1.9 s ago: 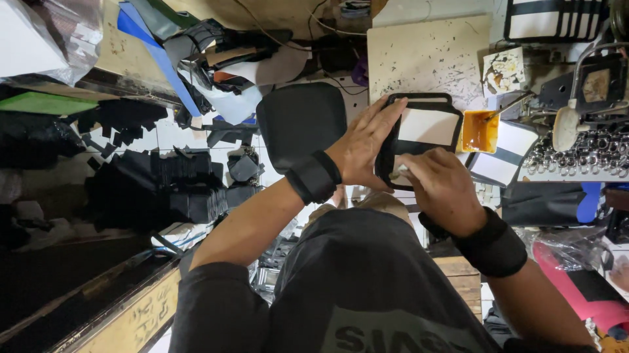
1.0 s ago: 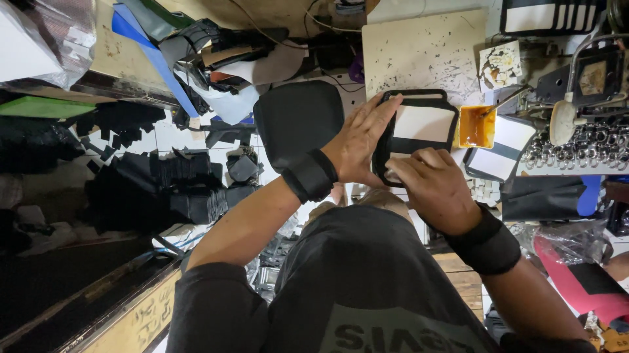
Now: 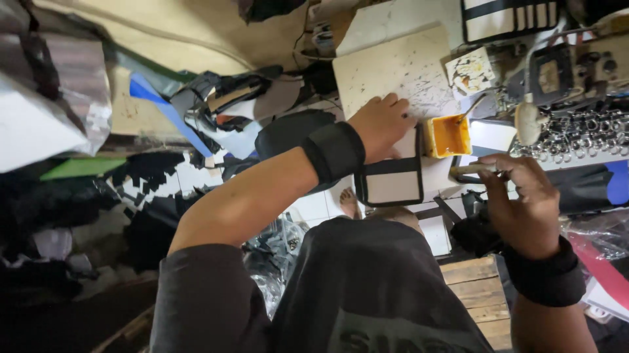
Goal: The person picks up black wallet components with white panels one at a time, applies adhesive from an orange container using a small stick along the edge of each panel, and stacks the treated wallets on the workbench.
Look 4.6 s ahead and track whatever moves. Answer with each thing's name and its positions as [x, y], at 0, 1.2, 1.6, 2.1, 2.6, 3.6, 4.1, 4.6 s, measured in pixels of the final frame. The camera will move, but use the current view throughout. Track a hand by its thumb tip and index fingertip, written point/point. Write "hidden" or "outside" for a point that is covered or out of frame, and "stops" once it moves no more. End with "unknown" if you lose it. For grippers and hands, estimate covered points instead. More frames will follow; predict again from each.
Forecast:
small glue applicator stick: [474, 170] [505, 153] [500, 155] [504, 146] [500, 141] [489, 152] [486, 157] [483, 153]
black wallet piece with white panels: [391, 165] outside [450, 17] [458, 17] [470, 13] stops
stained white square card: [470, 73] [470, 73] [470, 73] [470, 73] [455, 71] [614, 31] [600, 49] [617, 49]
left hand: [397, 156]/[407, 123] [415, 29]/[416, 18] [427, 54]/[427, 51] [426, 66]/[418, 63] [417, 84]/[410, 84] [533, 50]/[532, 56] [524, 56]/[516, 57] [485, 22]/[485, 28]
right hand: [490, 169]/[484, 162] [516, 158]/[514, 145] [510, 161]/[506, 147] [511, 150]/[508, 137] [509, 146]/[506, 132] [501, 156]/[496, 145] [496, 161]/[495, 147] [492, 157]/[491, 145]

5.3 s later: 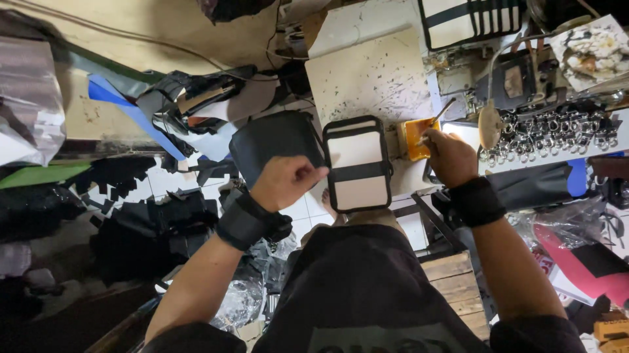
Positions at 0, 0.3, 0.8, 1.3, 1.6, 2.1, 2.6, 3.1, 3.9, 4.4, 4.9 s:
small glue applicator stick: [426, 140] [425, 137] [435, 145] [424, 165] [355, 180] [393, 166] [342, 175] [343, 181] [340, 182] [393, 172] [403, 167]
black wallet piece with white panels: [358, 172] [355, 171] [352, 173] [360, 166] [356, 167] [357, 167] [355, 163] [354, 163] [355, 162] [343, 159] [357, 162]
left hand: [326, 173]/[311, 176] [337, 197]/[322, 200] [336, 194]/[325, 202] [343, 192]/[340, 197] [341, 194]/[339, 198] [339, 195]/[339, 198] [339, 196]/[340, 193] [339, 195]/[341, 193] [339, 194]/[342, 190] [326, 165]/[312, 175] [345, 163]/[309, 170]
right hand: [428, 142]/[425, 136] [428, 140]/[426, 135] [437, 146]/[438, 141] [433, 168]/[429, 156] [362, 182]/[356, 167] [405, 163]/[399, 153] [345, 173]/[340, 164] [347, 178]/[342, 171] [344, 182]/[338, 174] [404, 173]/[398, 162] [414, 168]/[411, 157]

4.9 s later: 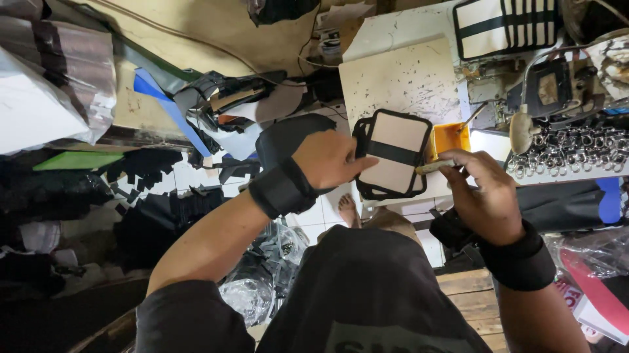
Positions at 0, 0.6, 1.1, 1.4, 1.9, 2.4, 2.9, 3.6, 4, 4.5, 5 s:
small glue applicator stick: [435, 166] [452, 161] [469, 154] [480, 151] [487, 157] [496, 159] [495, 156] [443, 171] [391, 179] [364, 183] [362, 185]
black wallet piece with white panels: [394, 153] [395, 154] [421, 99] [425, 19] [456, 9] [451, 34] [459, 41] stops
black wallet piece with white panels: [398, 188] [398, 188] [398, 188] [398, 188] [398, 188] [398, 188] [398, 188] [398, 188] [398, 188] [385, 166] [390, 166]
left hand: [377, 161]/[340, 166] [396, 138]/[391, 115] [387, 101]/[429, 56] [394, 20]/outside [426, 28]/[416, 21] [429, 77]/[425, 67] [432, 72]/[416, 45] [355, 148]/[354, 131] [368, 227]/[352, 139] [374, 218]/[354, 133] [373, 215]/[354, 133]
right hand: [447, 168]/[444, 156] [462, 160]/[462, 150] [479, 157]/[479, 144] [491, 156]/[490, 143] [497, 163]/[496, 149] [506, 165]/[505, 150] [504, 161]/[507, 148] [455, 171]/[449, 164] [395, 178]/[391, 165] [368, 182]/[364, 175] [370, 182]/[363, 178]

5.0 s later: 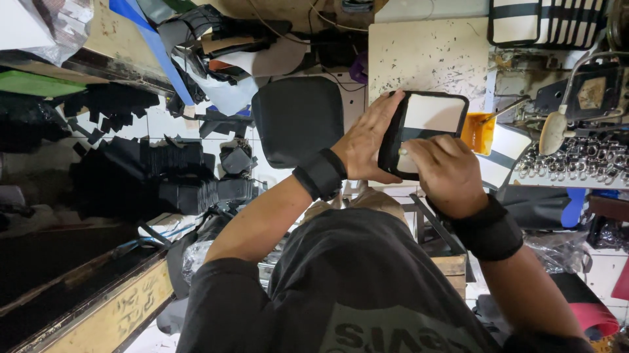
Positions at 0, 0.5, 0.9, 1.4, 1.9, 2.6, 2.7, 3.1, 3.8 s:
small glue applicator stick: [404, 152] [401, 165] [419, 163] [526, 149] [556, 143] [562, 134] [567, 133] [554, 144] [549, 147]
black wallet piece with white panels: [429, 136] [428, 137] [430, 137] [430, 137] [415, 139] [491, 100] [555, 32] outside [475, 33]
left hand: [404, 186]/[402, 93] [403, 185]/[403, 93] [405, 185]/[404, 91] [444, 120]/[463, 76] [416, 129]/[445, 100] [481, 76]/[477, 72] outside [470, 14]/[463, 16] [460, 61]/[454, 63]
right hand: [413, 150]/[406, 145] [414, 159]/[399, 155] [422, 162]/[413, 151] [539, 152]/[545, 142] [567, 148]/[569, 138] [572, 142]/[574, 128] [576, 143]/[578, 127] [561, 153]/[563, 139] [554, 154]/[555, 142]

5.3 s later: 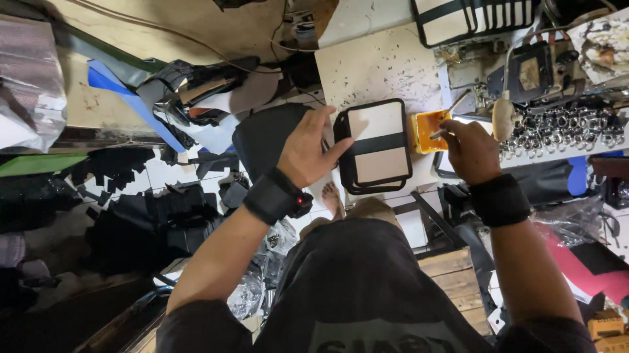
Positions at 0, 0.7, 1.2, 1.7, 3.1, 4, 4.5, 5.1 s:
small glue applicator stick: [439, 134] [435, 128] [439, 134] [472, 138] [352, 168] [352, 182] [365, 178] [456, 148]
black wallet piece with white panels: [378, 143] [378, 143] [378, 143] [378, 143] [364, 150] [369, 153] [371, 154] [384, 149]
left hand: [350, 141]/[333, 111] [355, 138]/[348, 106] [361, 203]/[359, 138] [365, 204]/[350, 124] [368, 204]/[345, 115] [368, 203]/[352, 117] [368, 205]/[355, 118] [388, 143]/[418, 108]
right hand: [446, 134]/[445, 127] [439, 132]/[435, 125] [447, 134]/[446, 125] [485, 133]/[478, 123] [357, 167]/[350, 157] [354, 175]/[345, 170] [365, 176]/[358, 166] [470, 150]/[469, 139]

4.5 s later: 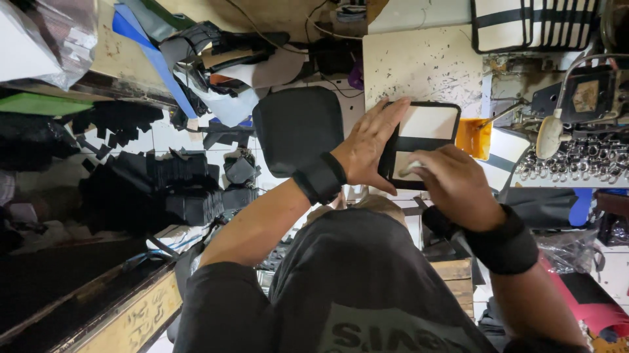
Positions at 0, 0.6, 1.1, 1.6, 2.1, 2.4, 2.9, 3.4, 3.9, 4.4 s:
small glue applicator stick: [411, 168] [511, 150] [540, 145] [530, 145] [531, 138] [523, 144] [489, 164] [412, 164] [392, 168] [387, 185]
black wallet piece with white panels: [425, 143] [425, 143] [484, 78] outside [486, 18] [488, 24] stops
left hand: [401, 197]/[408, 105] [425, 139]/[464, 108] [457, 54]/[460, 51] [464, 25]/[460, 21] [459, 58]/[452, 58] [436, 50]/[435, 37] [410, 137]/[411, 77] [398, 204]/[402, 107] [397, 201]/[408, 111] [393, 203]/[410, 112]
right hand: [410, 166]/[406, 154] [525, 154]/[527, 143] [551, 152]/[554, 138] [538, 150]/[538, 139] [540, 144]/[541, 131] [534, 151]/[535, 138] [504, 165]/[504, 154] [417, 163]/[413, 152] [397, 165]/[390, 160] [391, 176]/[385, 175]

